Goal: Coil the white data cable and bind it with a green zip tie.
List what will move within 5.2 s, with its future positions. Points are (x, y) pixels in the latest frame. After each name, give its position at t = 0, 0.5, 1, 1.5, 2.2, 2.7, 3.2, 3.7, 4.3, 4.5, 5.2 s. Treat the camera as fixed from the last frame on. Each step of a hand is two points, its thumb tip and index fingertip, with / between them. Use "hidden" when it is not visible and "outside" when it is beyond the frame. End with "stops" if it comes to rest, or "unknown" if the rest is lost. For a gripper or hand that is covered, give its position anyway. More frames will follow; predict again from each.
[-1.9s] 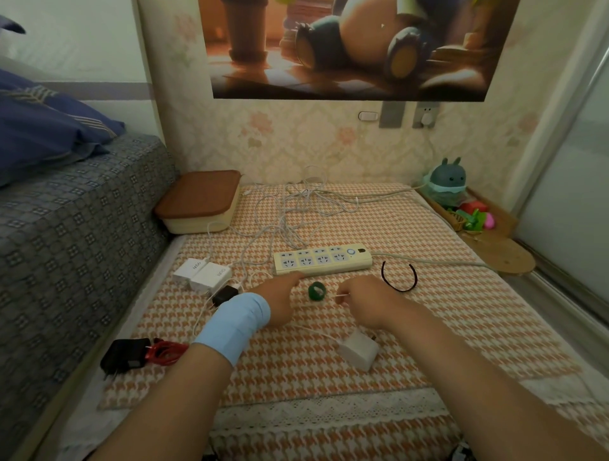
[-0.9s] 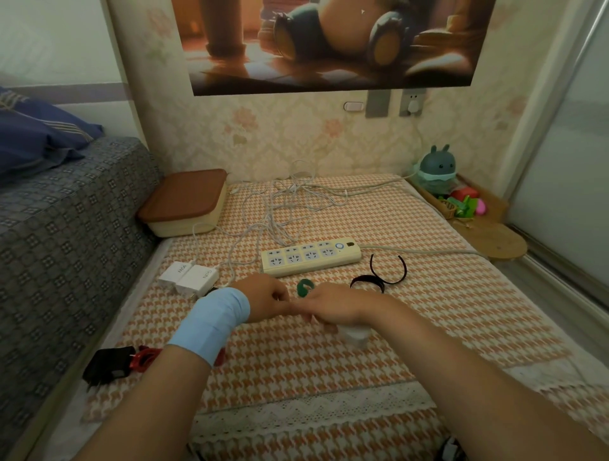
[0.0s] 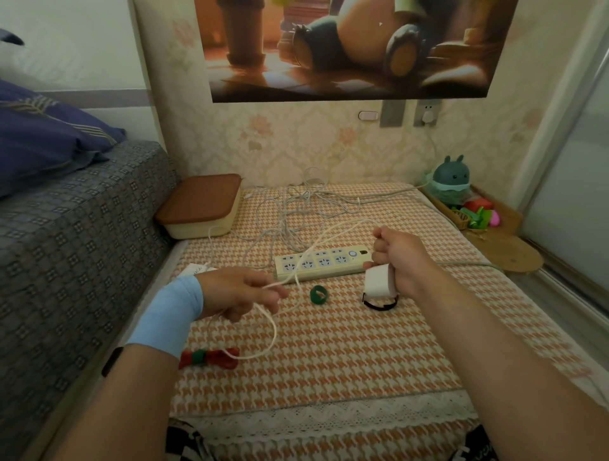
white data cable with white charger: (309, 257) (305, 247) (292, 257) (310, 257) (326, 279) (325, 290) (318, 297) (301, 297) (306, 283) (311, 296) (318, 269)
left hand: (281, 296)/(287, 297) (294, 285)/(317, 262) (304, 263)/(304, 276) (295, 231)/(305, 248) (274, 234)/(277, 247) (256, 249)/(259, 236) (269, 231)/(255, 255) (249, 229)/(238, 247) (241, 250)/(229, 271) (280, 252)/(288, 241) (296, 257)/(288, 276)
right hand: (377, 229)/(367, 235) (360, 234)/(346, 246) (364, 239)/(350, 246) (288, 276)/(303, 282) (340, 330)/(334, 323) (355, 309)/(361, 318) (325, 307)/(335, 328) (319, 322)/(327, 345) (318, 277)/(327, 300) (317, 286)/(327, 308) (330, 264)/(326, 284)

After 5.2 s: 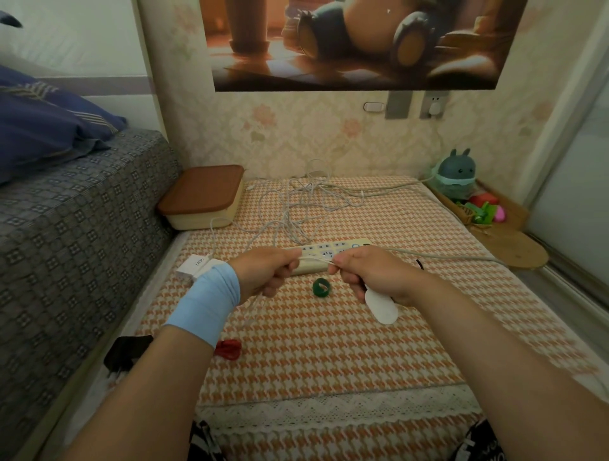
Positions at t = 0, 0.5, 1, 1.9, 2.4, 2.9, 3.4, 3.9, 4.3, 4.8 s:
white data cable with white charger: (322, 261) (321, 252) (322, 270) (331, 268) (300, 262) (312, 270) (324, 257) (300, 251) (288, 260) (280, 259)
green cable tie: (322, 287) (322, 287) (322, 287) (322, 287) (322, 287) (322, 287) (322, 287) (322, 287) (322, 287) (317, 267)
black cable tie: hidden hidden (386, 285) (386, 285) (386, 285) (374, 291) (363, 302) (374, 275) hidden hidden
black cable tie: (419, 264) (419, 264) (419, 264) (419, 264) (419, 264) (419, 264) (398, 298) (402, 296) (382, 301) (382, 301)
left hand: (300, 249)/(292, 268) (299, 229)/(305, 245) (301, 223)/(322, 242) (323, 248)/(344, 266) (305, 250)/(310, 267) (317, 261)/(315, 272) (347, 266)/(341, 272) (315, 245)/(308, 258) (292, 256)/(295, 265) (283, 253)/(287, 259)
right hand: (334, 256)/(330, 277) (329, 250)/(327, 273) (304, 300)/(310, 309) (315, 273)/(322, 285) (385, 255)/(375, 261) (383, 308)/(376, 299) (343, 282)/(340, 280) (376, 264)/(360, 271) (364, 265)/(349, 246) (310, 266)/(314, 271)

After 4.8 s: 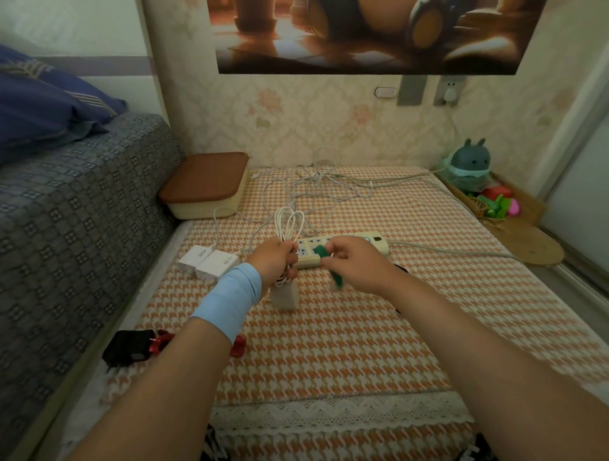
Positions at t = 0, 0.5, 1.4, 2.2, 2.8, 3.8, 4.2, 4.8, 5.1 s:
white data cable with white charger: (287, 252) (307, 272) (321, 261) (335, 280) (312, 299) (309, 257) (321, 253) (340, 270) (321, 288)
green cable tie: (327, 261) (314, 244) (327, 253) (326, 267) (329, 272) (306, 248) (317, 250) (325, 259) (328, 281)
left hand: (291, 245)/(295, 252) (320, 258)/(319, 267) (314, 235)/(318, 251) (332, 261)/(320, 281) (325, 266)/(329, 282) (297, 235)/(305, 254) (315, 231)/(321, 250) (328, 245)/(329, 259) (331, 265)/(317, 284)
right hand: (319, 260)/(324, 265) (323, 249)/(312, 246) (333, 266)/(332, 271) (335, 264)/(331, 257) (332, 262)/(325, 264) (314, 262)/(320, 256) (323, 258)/(320, 265) (339, 240)/(321, 262) (328, 279)/(327, 278)

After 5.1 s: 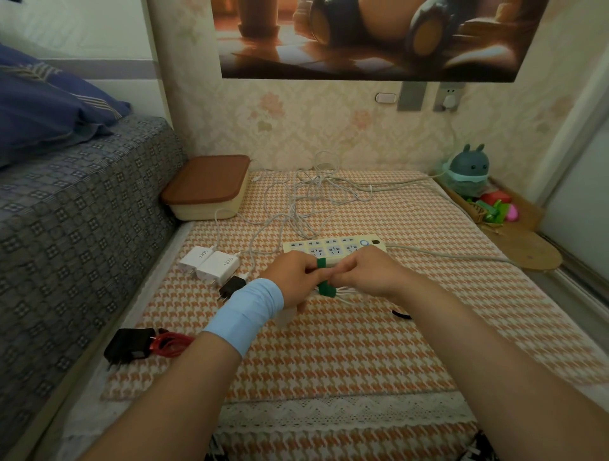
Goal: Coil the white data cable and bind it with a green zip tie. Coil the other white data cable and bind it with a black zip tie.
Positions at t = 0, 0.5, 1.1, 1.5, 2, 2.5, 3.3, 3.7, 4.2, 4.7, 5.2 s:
white data cable with white charger: (319, 290) (307, 292) (312, 283) (308, 288) (297, 294) (313, 282) (321, 284) (312, 291) (227, 279) (200, 312) (224, 315)
green cable tie: (325, 282) (321, 265) (323, 265) (322, 279) (320, 281) (326, 279) (333, 293) (329, 287) (243, 279) (213, 313) (210, 318)
left hand: (329, 268)/(315, 285) (317, 252)/(315, 274) (326, 251)/(314, 273) (327, 276)/(317, 287) (331, 277)/(324, 283) (330, 288)/(316, 266) (327, 299)/(322, 284) (313, 315)/(319, 284) (217, 302)/(215, 273) (163, 323)/(179, 300) (181, 277)/(192, 268)
right hand: (326, 280)/(325, 280) (330, 259)/(330, 266) (327, 279)/(331, 273) (322, 292)/(325, 283) (327, 273)/(338, 272) (325, 282)/(316, 275) (324, 305)/(325, 295) (324, 293)/(326, 291) (240, 285)/(244, 279) (224, 315)/(218, 306) (244, 273)/(230, 273)

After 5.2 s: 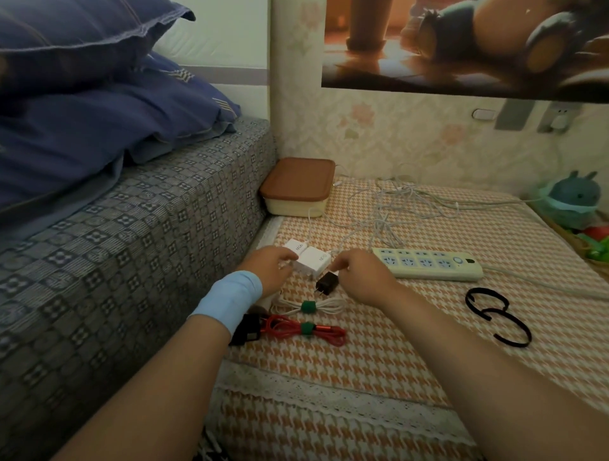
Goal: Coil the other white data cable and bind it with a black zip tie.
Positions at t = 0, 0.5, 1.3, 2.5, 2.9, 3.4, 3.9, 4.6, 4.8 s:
white data cable with black charger: (327, 282) (350, 288) (403, 337) (397, 317) (398, 317) (396, 318) (383, 313) (376, 319) (374, 320)
left hand: (290, 265)/(297, 258) (308, 268)/(322, 262) (399, 260)/(408, 267) (402, 249)/(410, 256) (377, 195)/(364, 218) (304, 169)/(314, 192) (352, 209)/(381, 170) (329, 177)/(318, 206) (326, 218)/(327, 201)
right hand: (347, 270)/(331, 268) (350, 282)/(337, 287) (433, 268)/(425, 263) (403, 247)/(420, 272) (409, 247)/(416, 249) (431, 221)/(428, 225) (395, 227)/(381, 231) (415, 230)/(415, 248) (395, 231)/(387, 231)

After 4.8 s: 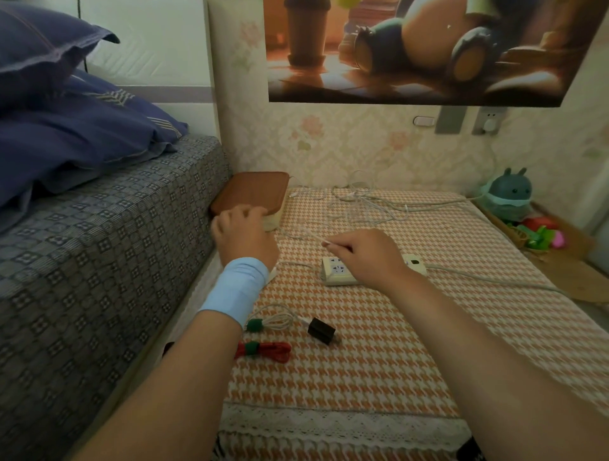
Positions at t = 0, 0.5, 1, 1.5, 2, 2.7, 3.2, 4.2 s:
left hand: (263, 233)/(265, 217) (320, 238)/(290, 260) (243, 192)/(248, 220) (321, 229)/(303, 255) (229, 198)/(235, 212) (280, 196)/(265, 217) (244, 215)/(244, 200) (235, 193)/(232, 221)
right hand: (329, 242)/(325, 241) (333, 262)/(350, 270) (346, 243)/(352, 264) (322, 248)/(321, 245) (342, 241)/(345, 258) (310, 267)/(318, 280) (313, 244)/(308, 259) (318, 229)/(336, 256)

